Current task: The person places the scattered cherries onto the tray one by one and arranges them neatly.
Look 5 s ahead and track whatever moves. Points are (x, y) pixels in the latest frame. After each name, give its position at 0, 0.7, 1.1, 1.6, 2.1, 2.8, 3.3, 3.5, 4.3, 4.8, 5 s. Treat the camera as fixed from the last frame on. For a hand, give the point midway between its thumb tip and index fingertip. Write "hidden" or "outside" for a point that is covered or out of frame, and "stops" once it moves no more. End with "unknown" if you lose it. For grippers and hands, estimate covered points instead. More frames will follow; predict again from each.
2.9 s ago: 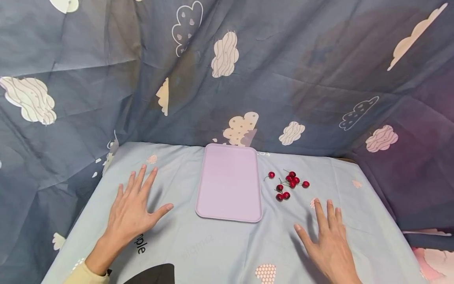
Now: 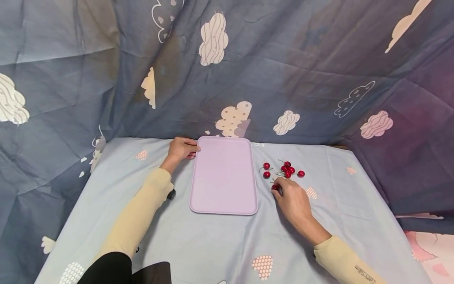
red cherry: (275, 188) (268, 175) (250, 161) (229, 150) (221, 147) stops
right hand: (281, 189) (269, 175) (255, 161) (235, 151) (228, 148) (226, 149) (230, 143) (247, 135) (291, 177) (290, 184) (289, 185)

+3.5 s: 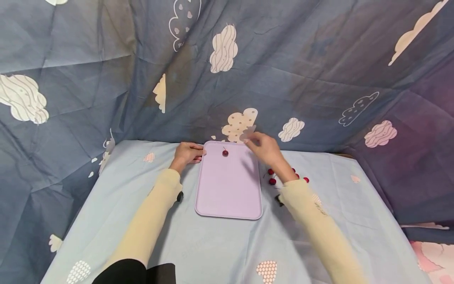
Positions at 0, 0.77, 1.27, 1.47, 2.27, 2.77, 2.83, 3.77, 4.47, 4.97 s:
red cherry: (288, 191) (288, 191) (288, 190) (287, 190) (272, 173) (252, 160) (250, 158) (233, 152) stops
right hand: (253, 140) (295, 182) (294, 190) (293, 190) (278, 174) (260, 160) (258, 159) (240, 153) (239, 153) (249, 152)

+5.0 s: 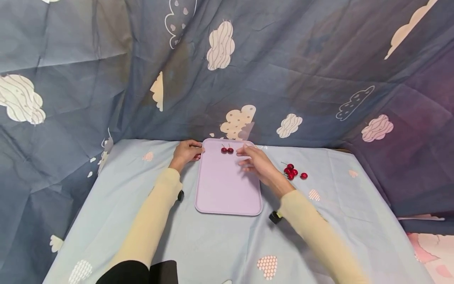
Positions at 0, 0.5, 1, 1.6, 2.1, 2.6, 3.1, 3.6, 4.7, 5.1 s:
red cherry: (304, 176) (304, 176) (304, 176) (303, 172) (300, 171) (296, 165) (263, 153) (242, 150) (236, 151) (236, 151)
right hand: (247, 149) (283, 165) (313, 169) (311, 171) (307, 170) (302, 163) (269, 153) (249, 149) (243, 151) (251, 147)

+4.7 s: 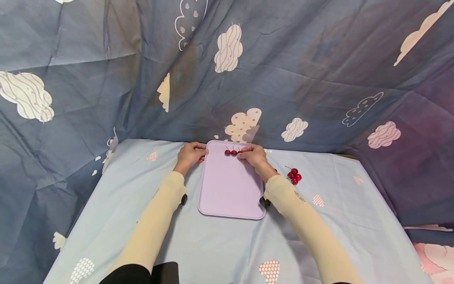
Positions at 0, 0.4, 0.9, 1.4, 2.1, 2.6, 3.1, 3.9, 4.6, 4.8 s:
red cherry: (299, 177) (299, 177) (299, 177) (299, 177) (299, 178) (298, 176) (289, 171) (245, 162) (231, 163) (230, 162)
right hand: (247, 154) (255, 150) (281, 160) (304, 167) (307, 174) (305, 175) (296, 171) (250, 161) (237, 162) (236, 161)

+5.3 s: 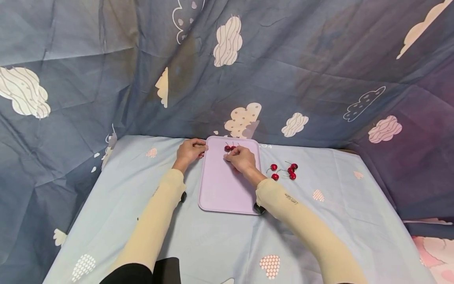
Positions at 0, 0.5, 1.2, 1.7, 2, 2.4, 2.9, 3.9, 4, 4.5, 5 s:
red cherry: (292, 176) (292, 176) (292, 176) (292, 176) (292, 176) (292, 176) (292, 176) (267, 163) (262, 161) (245, 156) (239, 159)
right hand: (235, 157) (235, 156) (246, 156) (277, 165) (298, 165) (302, 172) (299, 175) (274, 163) (269, 161) (251, 155) (245, 158)

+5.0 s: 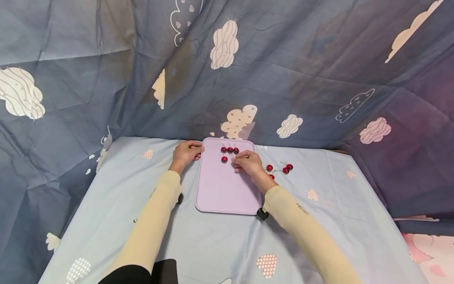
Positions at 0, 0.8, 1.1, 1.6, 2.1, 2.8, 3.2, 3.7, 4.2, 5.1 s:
red cherry: (289, 167) (289, 167) (289, 167) (289, 167) (289, 167) (289, 167) (290, 166) (289, 164) (264, 156) (239, 161)
right hand: (242, 158) (239, 158) (238, 158) (243, 152) (270, 153) (300, 162) (296, 163) (297, 161) (270, 156) (245, 161)

